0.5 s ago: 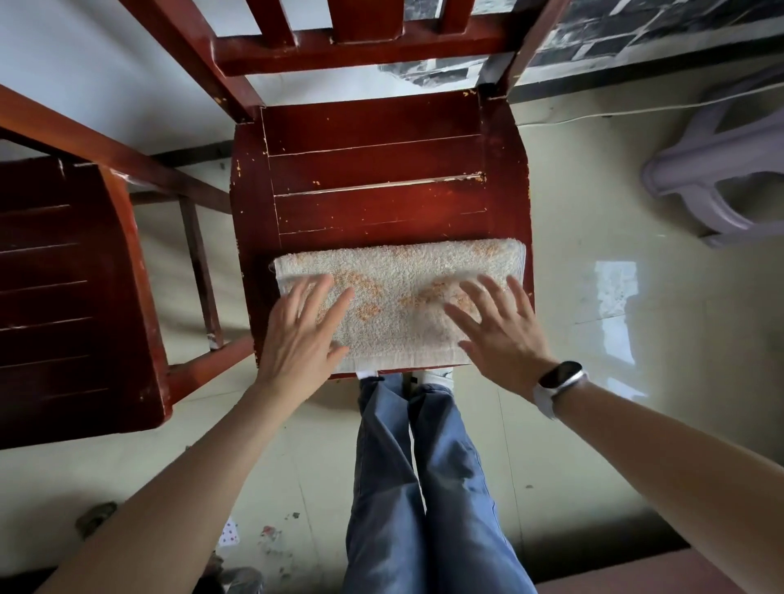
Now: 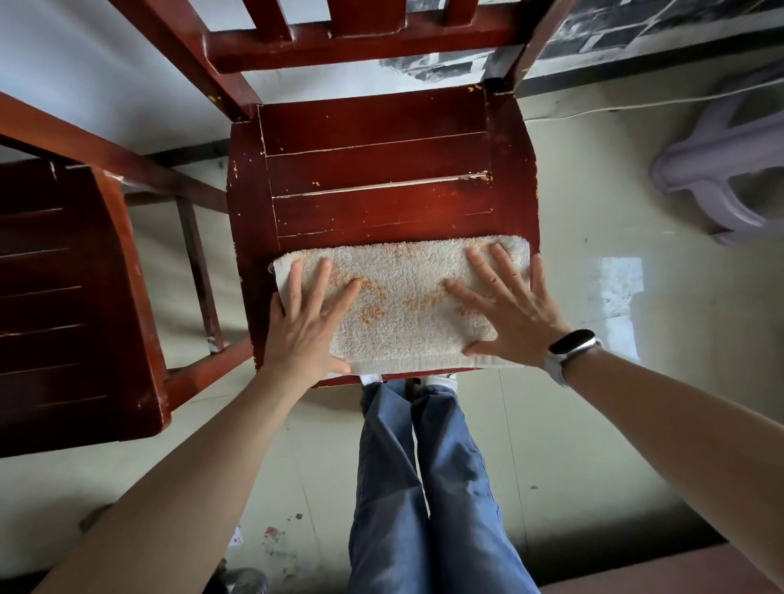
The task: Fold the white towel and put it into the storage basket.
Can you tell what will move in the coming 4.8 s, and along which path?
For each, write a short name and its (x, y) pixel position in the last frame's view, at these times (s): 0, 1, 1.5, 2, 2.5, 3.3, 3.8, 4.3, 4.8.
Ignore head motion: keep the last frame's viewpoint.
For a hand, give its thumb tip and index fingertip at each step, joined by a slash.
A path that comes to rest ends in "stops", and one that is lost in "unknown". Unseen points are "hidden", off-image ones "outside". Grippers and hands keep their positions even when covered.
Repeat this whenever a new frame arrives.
white towel with orange leaf pattern: (402, 306) (407, 306) (334, 307) (333, 313) (332, 316) (338, 313) (337, 311) (344, 310) (355, 307)
left hand: (355, 371)/(349, 272) (356, 338)/(353, 281) (282, 329)/(304, 323) (291, 349)/(298, 369) (294, 328)/(286, 327) (333, 342)/(297, 269) (316, 318)/(278, 269) (305, 304)/(299, 306) (301, 291)/(299, 287)
right hand: (466, 352)/(449, 277) (522, 302)/(517, 309) (317, 325)/(308, 295) (335, 246)/(343, 236) (312, 257)/(311, 234) (350, 335)/(346, 274) (364, 305)/(371, 261) (378, 299)/(385, 294) (402, 299)/(410, 288)

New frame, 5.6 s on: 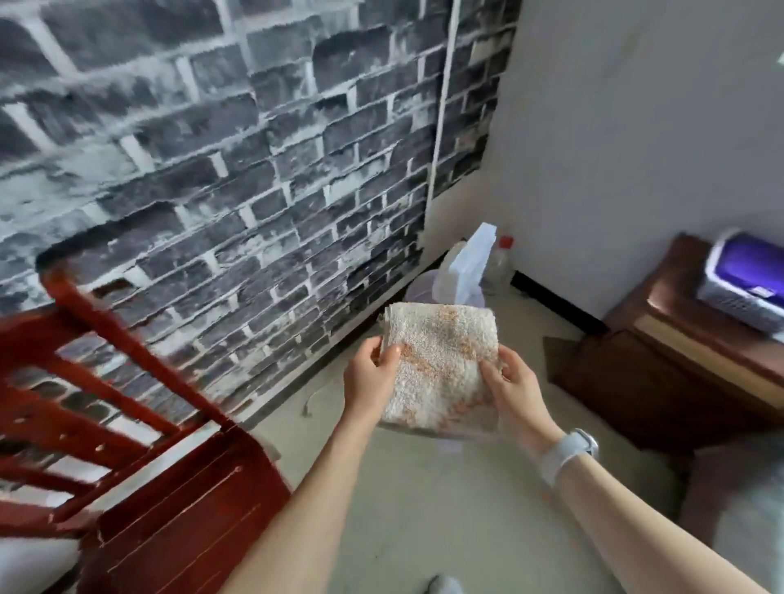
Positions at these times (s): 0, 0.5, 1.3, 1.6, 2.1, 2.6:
white towel with orange leaf pattern: (439, 369) (705, 280) outside (777, 262) (766, 264) (771, 266)
left hand: (397, 345)/(397, 347) (663, 245)/(661, 244) (765, 217)/(753, 220) (742, 242)/(727, 238) (753, 260)/(746, 246) (766, 252)/(765, 237)
right hand: (479, 361)/(477, 346) (754, 282)/(753, 271) outside outside (765, 270)/(776, 256) (782, 260)/(783, 247)

